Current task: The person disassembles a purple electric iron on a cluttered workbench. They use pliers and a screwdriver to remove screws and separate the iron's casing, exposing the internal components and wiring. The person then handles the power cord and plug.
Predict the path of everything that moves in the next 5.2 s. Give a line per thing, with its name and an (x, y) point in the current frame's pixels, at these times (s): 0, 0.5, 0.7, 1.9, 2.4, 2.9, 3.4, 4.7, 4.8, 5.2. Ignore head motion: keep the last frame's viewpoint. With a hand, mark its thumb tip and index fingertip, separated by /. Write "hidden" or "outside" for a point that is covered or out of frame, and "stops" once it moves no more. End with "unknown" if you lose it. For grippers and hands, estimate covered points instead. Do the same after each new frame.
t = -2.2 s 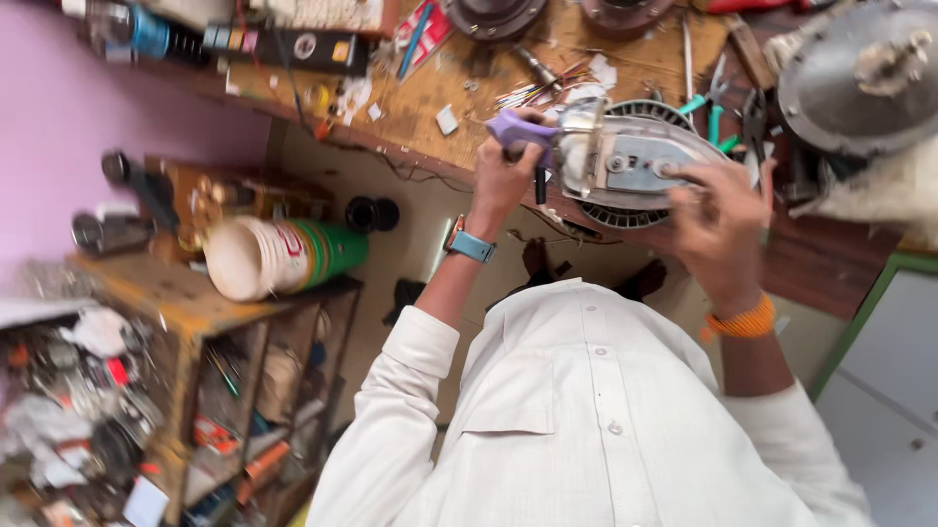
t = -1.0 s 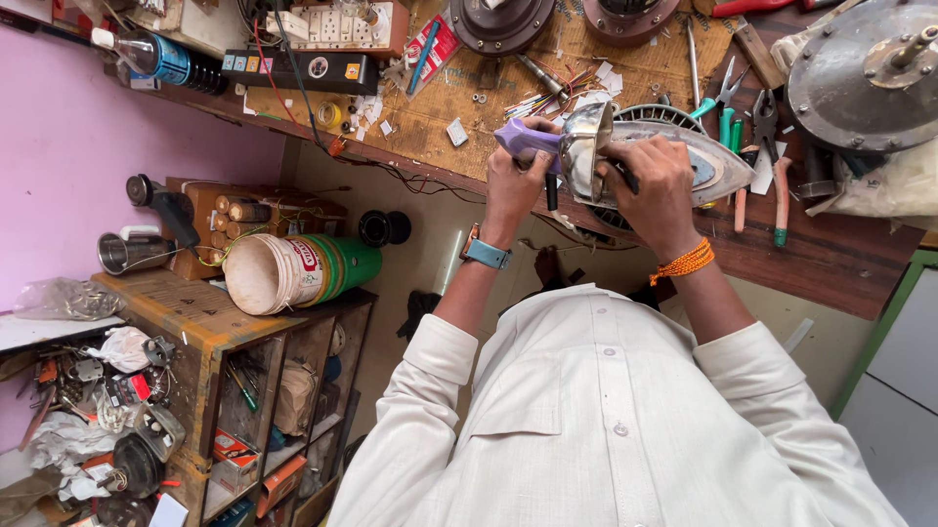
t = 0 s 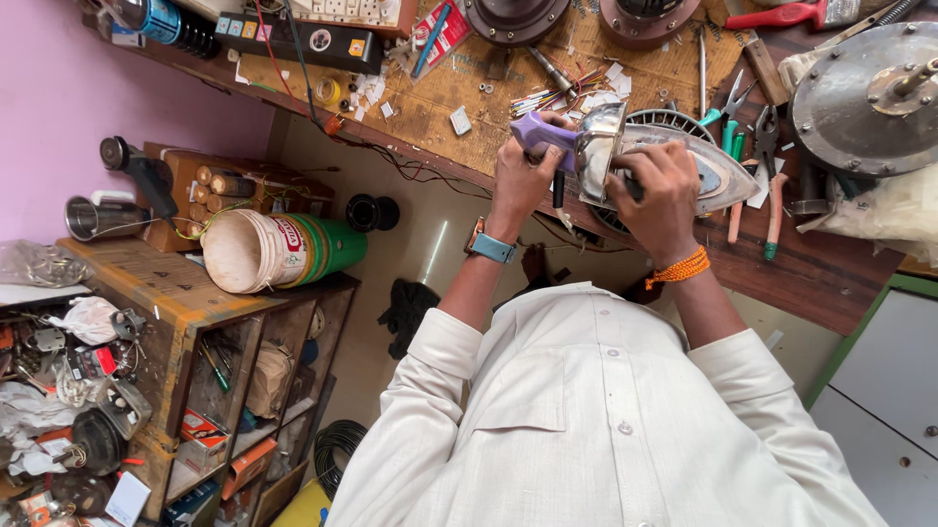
metal iron soleplate: (695, 173) (695, 172) (696, 172) (692, 172) (657, 174) (705, 170) stops
small dark flat-bladed tool: (632, 184) (630, 186) (633, 179) (627, 184) (684, 151) (652, 162) (658, 166) (642, 169) (644, 168) (650, 162)
right hand: (617, 173)/(618, 163) (610, 179)/(616, 165) (611, 173)/(621, 161) (610, 174)/(617, 167) (657, 139)/(654, 139) (636, 159)/(641, 145) (632, 160)/(634, 147) (623, 161)/(629, 147) stops

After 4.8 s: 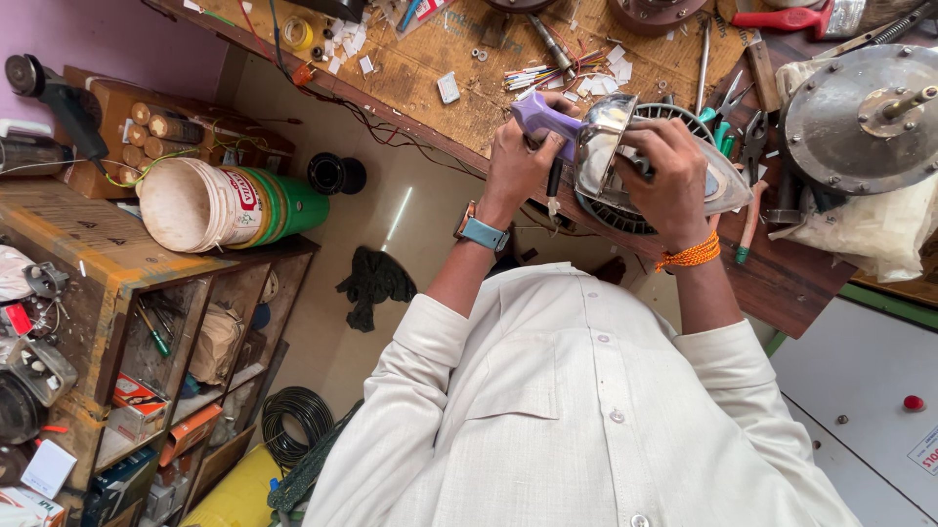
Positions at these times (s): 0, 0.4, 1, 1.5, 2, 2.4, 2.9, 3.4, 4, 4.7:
iron top cover with purple handle and white cord: (580, 135) (582, 132) (584, 131) (587, 129) (582, 129) (563, 133) (567, 126) (596, 127) (609, 130) (577, 130)
metal iron soleplate: (701, 176) (701, 174) (702, 173) (703, 172) (665, 169) (665, 169) (665, 169) (665, 169) (665, 169) (689, 171)
small dark flat-bladed tool: (638, 162) (644, 157) (642, 157) (641, 156) (697, 143) (763, 144) (732, 263) (768, 281) (704, 239) (607, 175)
left hand: (564, 128)/(565, 105) (563, 128)/(566, 105) (566, 127)/(568, 104) (567, 124)/(569, 103) (565, 127)/(568, 104) (547, 138)/(554, 111) (546, 128)/(555, 100) (572, 123)/(572, 99) (576, 128)/(565, 105) (557, 123)/(565, 96)
right hand: (616, 154)/(625, 137) (615, 149)/(625, 134) (617, 152)/(628, 136) (619, 150)/(628, 140) (716, 114)/(700, 117) (828, 117)/(790, 129) (753, 250)/(740, 248) (783, 263)/(768, 260) (768, 268)/(765, 264) (600, 173)/(607, 158)

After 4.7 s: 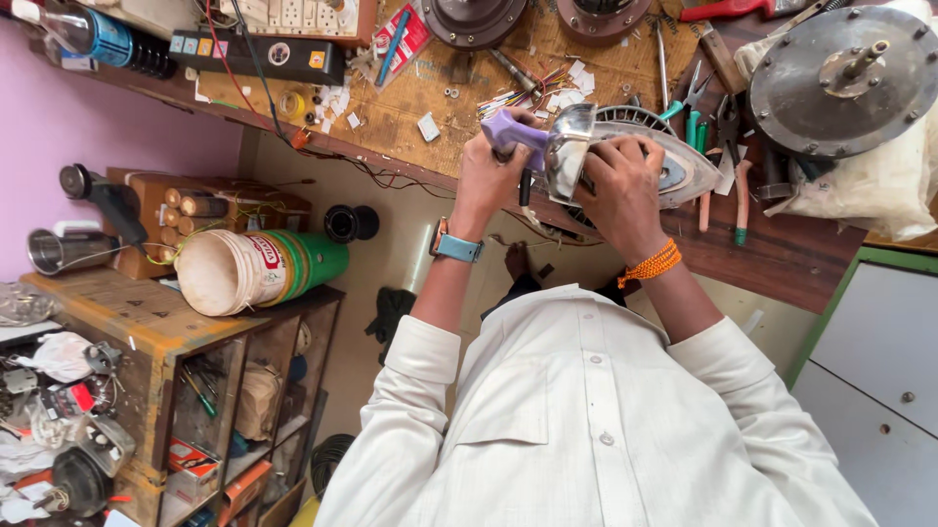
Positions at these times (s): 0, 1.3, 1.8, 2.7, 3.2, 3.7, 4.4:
small dark flat-bladed tool: (585, 181) (587, 188) (609, 182) (593, 169) (591, 171) (582, 172) (581, 169)
right hand: (578, 181)/(581, 166) (568, 181)/(580, 172) (579, 174)/(591, 163) (576, 166)/(591, 154) (577, 166)/(590, 153) (572, 166)/(575, 153) (566, 163)/(571, 148)

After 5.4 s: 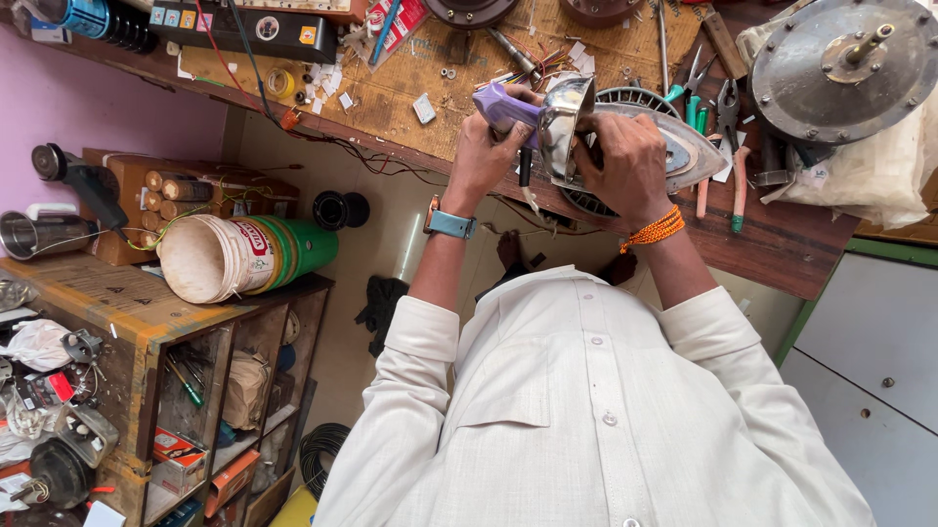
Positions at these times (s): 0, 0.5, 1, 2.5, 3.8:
iron top cover with purple handle and white cord: (548, 119) (550, 115) (550, 114) (516, 104) (435, 37)
metal iron soleplate: (667, 151) (667, 146) (676, 147) (624, 151) (578, 168)
small dark flat-bladed tool: (591, 149) (592, 149) hidden (647, 131) (683, 301)
left hand: (532, 121)/(535, 98) (533, 118)/(536, 94) (536, 118)/(538, 94) (496, 104)/(492, 79) (425, 38)/(408, 22)
right hand: (576, 139)/(584, 127) (578, 137)/(585, 122) (585, 139)/(590, 125) (615, 125)/(615, 119) (684, 320)/(680, 318)

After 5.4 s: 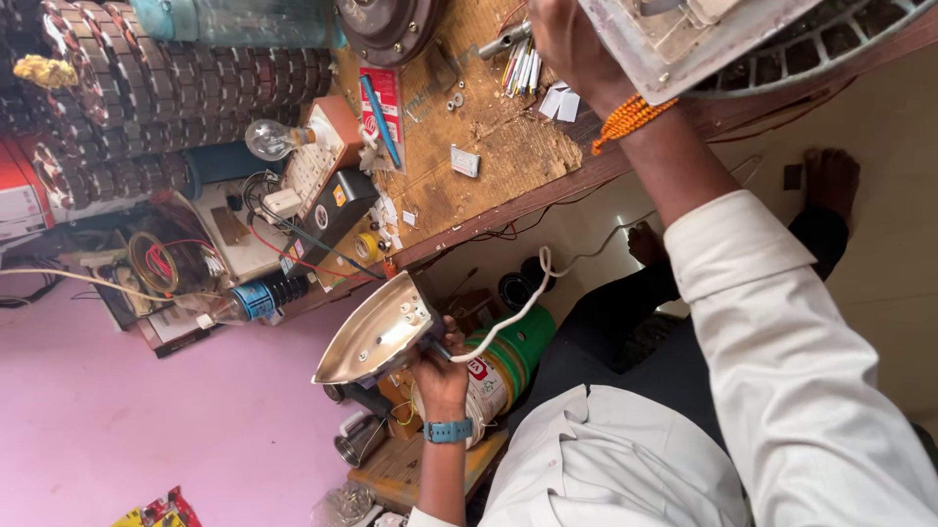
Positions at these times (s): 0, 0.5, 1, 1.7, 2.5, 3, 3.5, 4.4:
iron top cover with purple handle and white cord: (384, 334) (407, 357) (418, 352) (472, 321) (531, 136) (469, 87) (464, 98) (464, 98)
small dark flat-bladed tool: hidden hidden hidden hidden (674, 196) (822, 249) (908, 284) (693, 279)
left hand: (408, 338)/(423, 319) (436, 355)/(450, 335) (447, 354)/(458, 331) (537, 319)/(525, 305) (542, 139)/(562, 124) (496, 32)/(512, 84) (427, 75)/(446, 76) (421, 246)/(423, 244)

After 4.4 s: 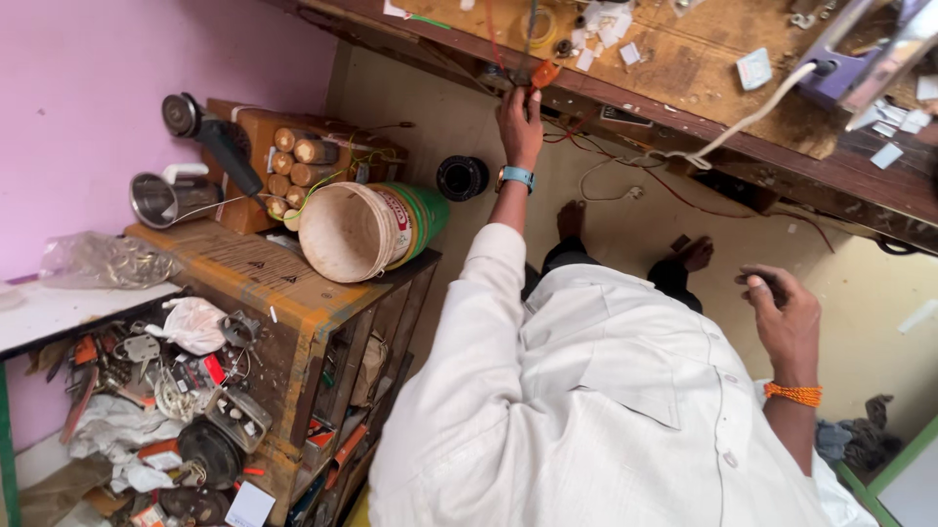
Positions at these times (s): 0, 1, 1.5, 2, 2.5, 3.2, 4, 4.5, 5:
red power cord with orange plug: (542, 76) (594, 136) (317, 244) (607, 345) (632, 75) (606, 335) (712, 320) (738, 379) (712, 384)
left hand: (549, 78)/(537, 74) (574, 114)/(598, 99) outside/(26, 471) (398, 136)/(402, 137) outside (573, 336)/(561, 322) (602, 164)/(610, 175) (644, 125)/(648, 136) (658, 183)/(654, 194)
right hand: (754, 276)/(748, 266) (573, 170)/(604, 111) (578, 67)/(593, 72) outside (894, 291)/(906, 248) (688, 231)/(621, 218) (809, 422)/(801, 408) outside/(732, 519) (781, 413)/(762, 418)

